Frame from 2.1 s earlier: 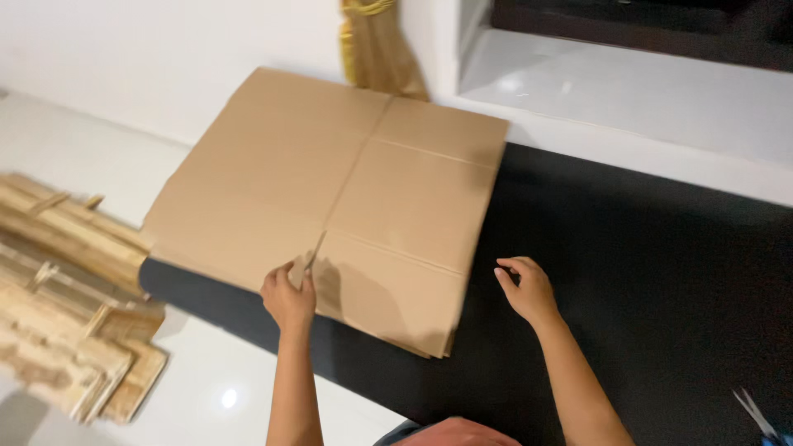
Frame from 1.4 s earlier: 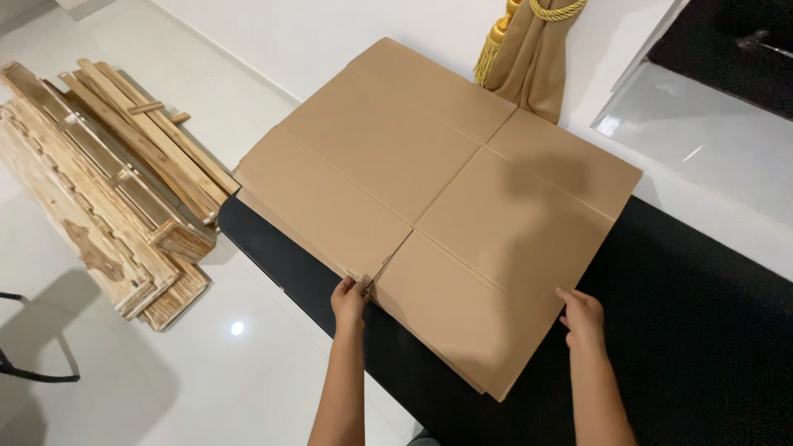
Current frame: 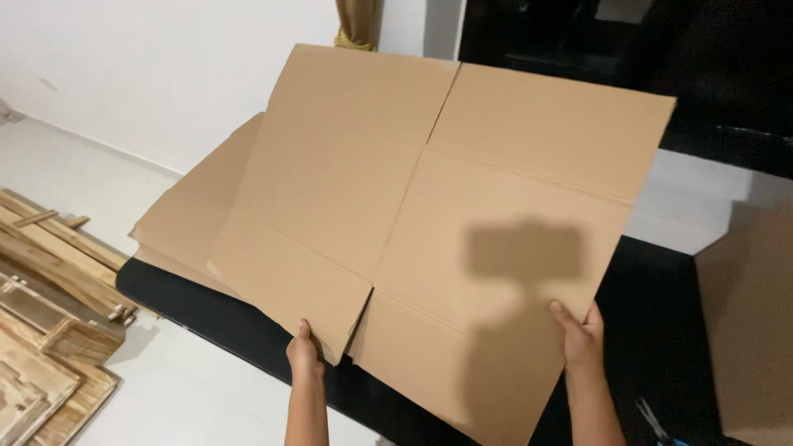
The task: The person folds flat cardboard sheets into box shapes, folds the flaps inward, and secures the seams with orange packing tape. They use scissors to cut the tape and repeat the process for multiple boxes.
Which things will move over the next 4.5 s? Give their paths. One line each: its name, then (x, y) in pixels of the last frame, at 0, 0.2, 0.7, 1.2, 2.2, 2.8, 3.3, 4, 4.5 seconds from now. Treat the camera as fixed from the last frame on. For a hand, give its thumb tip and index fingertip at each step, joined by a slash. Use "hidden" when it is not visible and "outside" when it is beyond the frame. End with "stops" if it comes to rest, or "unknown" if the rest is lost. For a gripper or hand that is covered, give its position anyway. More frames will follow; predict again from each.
brown cardboard box: (428, 229) (519, 231) (722, 261) (690, 257) (643, 246) (639, 237) (631, 238) (590, 215) (604, 219)
left hand: (302, 319)/(309, 324) (358, 314)/(365, 320) (453, 285)/(458, 286) (449, 290)/(468, 296) (543, 244)/(486, 147) (576, 196)/(520, 175) (538, 178)/(493, 164) (517, 150)/(475, 133) (483, 160)/(475, 134)
right hand: (554, 305)/(568, 287) (660, 352)/(675, 329) outside (724, 444)/(783, 422) outside outside outside outside (540, 307)/(563, 217)

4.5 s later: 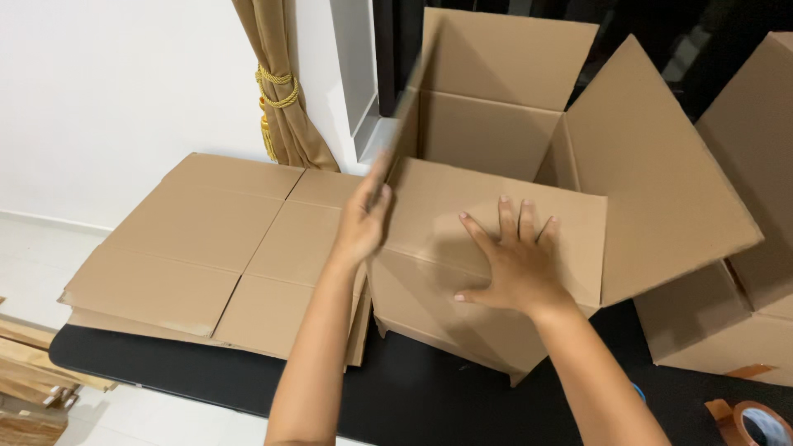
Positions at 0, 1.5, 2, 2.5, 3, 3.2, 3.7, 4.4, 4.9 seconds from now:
brown cardboard box: (502, 211) (484, 216) (515, 186) (512, 172) (487, 184) (485, 192) (513, 200) (535, 191) (526, 181)
left hand: (382, 176)/(373, 154) (341, 232)/(342, 226) (384, 195)/(381, 161) (450, 223)/(449, 204) (445, 229)/(446, 208) (447, 231)/(449, 209) (438, 208)/(443, 187) (437, 199)/(435, 172) (414, 164)/(419, 139)
right hand: (461, 300)/(465, 215) (506, 103)/(527, 75) (468, 156)/(493, 148) (681, 98)/(673, 64) (548, 191)/(545, 156) (512, 223)/(522, 197) (514, 275)/(519, 242) (629, 194)/(644, 180) (642, 153)/(634, 134)

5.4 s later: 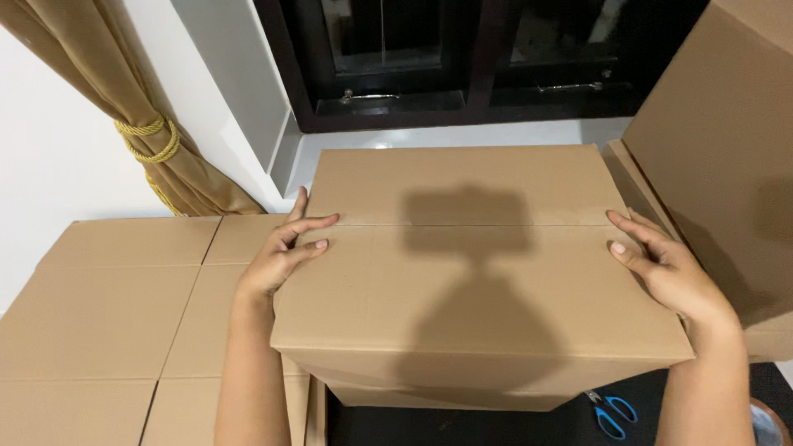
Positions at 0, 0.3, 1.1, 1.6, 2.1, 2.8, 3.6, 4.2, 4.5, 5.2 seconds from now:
brown cardboard box: (471, 266) (473, 261) (381, 256) (384, 271) (425, 249) (423, 252) (432, 249) (422, 236) (459, 261) (459, 261)
orange packing tape roll: (765, 424) (765, 424) (765, 424) (765, 424) (765, 424) (765, 424) (765, 424) (765, 424) (765, 424) (694, 409)
left hand: (324, 244)/(335, 219) (330, 243)/(342, 220) (625, 234)/(581, 199) (643, 377)/(609, 266) (577, 356)/(591, 279) (483, 377)/(507, 321) (473, 268)/(465, 227) (529, 245)/(501, 211) outside (656, 402)/(661, 370)
right hand: (614, 246)/(609, 215) (614, 242)/(610, 210) (602, 238)/(588, 212) (612, 211)/(612, 170) (617, 223)/(628, 207) (609, 324)/(602, 310) (502, 258)/(498, 228) (597, 326)/(571, 291) outside (687, 437)/(687, 424)

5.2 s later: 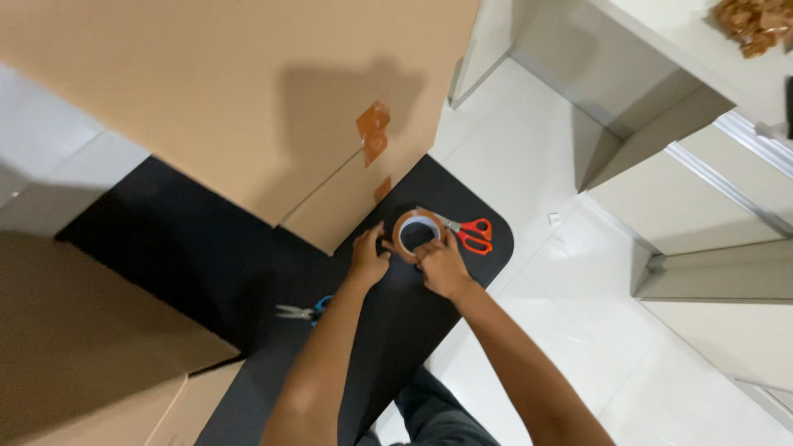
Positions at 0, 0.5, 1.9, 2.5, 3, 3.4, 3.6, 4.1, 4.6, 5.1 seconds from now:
orange packing tape roll: (418, 234) (422, 247) outside outside outside outside outside outside outside outside
left hand: (387, 257)/(380, 224) (395, 233)/(388, 235) outside outside outside outside outside outside outside outside
right hand: (419, 265)/(416, 253) (413, 276)/(424, 267) outside outside outside outside outside outside outside outside

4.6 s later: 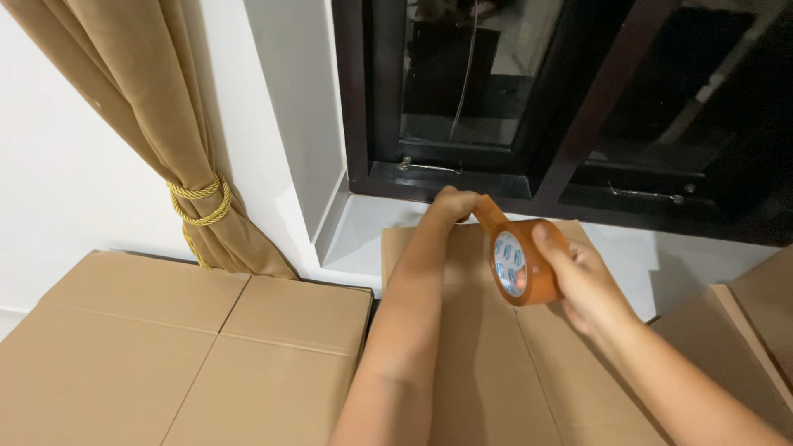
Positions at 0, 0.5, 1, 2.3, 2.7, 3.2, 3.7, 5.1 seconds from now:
brown cardboard box: (514, 347) (514, 347) (514, 347) (514, 347) (514, 347) (535, 372) (548, 368) (539, 383)
orange packing tape roll: (529, 261) (533, 270) (532, 270) (536, 273) (530, 267) (529, 264) (573, 340) outside
left hand: (476, 209)/(468, 211) (479, 213)/(455, 204) (478, 221)/(459, 213) (503, 238)/(481, 238) (495, 207)/(470, 207) (514, 400)/(494, 328) (522, 368)/(507, 311) (520, 364)/(506, 311)
right hand: (529, 232)/(524, 255) (546, 263)/(528, 269) (538, 252)/(527, 259) (541, 254)/(528, 264) (541, 261)/(527, 270) (529, 239)/(519, 247) (573, 285)/(577, 293) outside

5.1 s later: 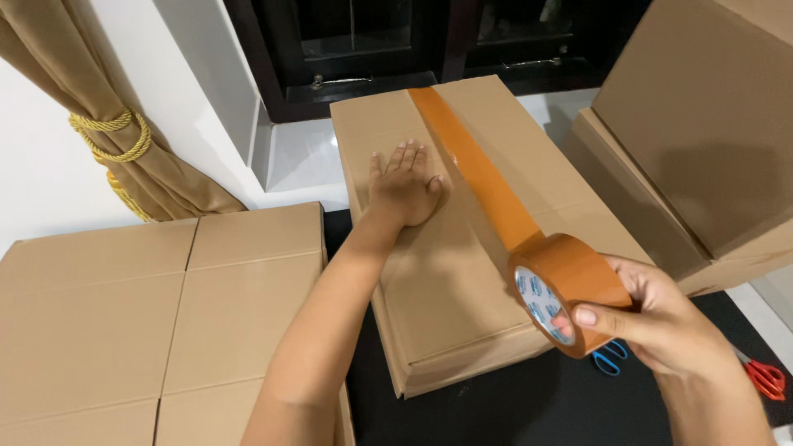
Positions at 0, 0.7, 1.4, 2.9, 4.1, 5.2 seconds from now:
brown cardboard box: (477, 235) (476, 241) (479, 240) (485, 254) (488, 254) (492, 254)
orange packing tape roll: (569, 295) (587, 355) (581, 339) (553, 394) (552, 390) (525, 378)
left hand: (437, 176)/(421, 149) (442, 178)/(426, 150) (461, 260)/(437, 220) (460, 261)/(444, 225) (462, 264)/(446, 226) (576, 347)/(526, 241)
right hand: (573, 314)/(566, 294) (600, 371)/(581, 349) (566, 374)/(560, 337) (551, 383)/(547, 380) (552, 379)/(549, 372) (529, 388)/(527, 380)

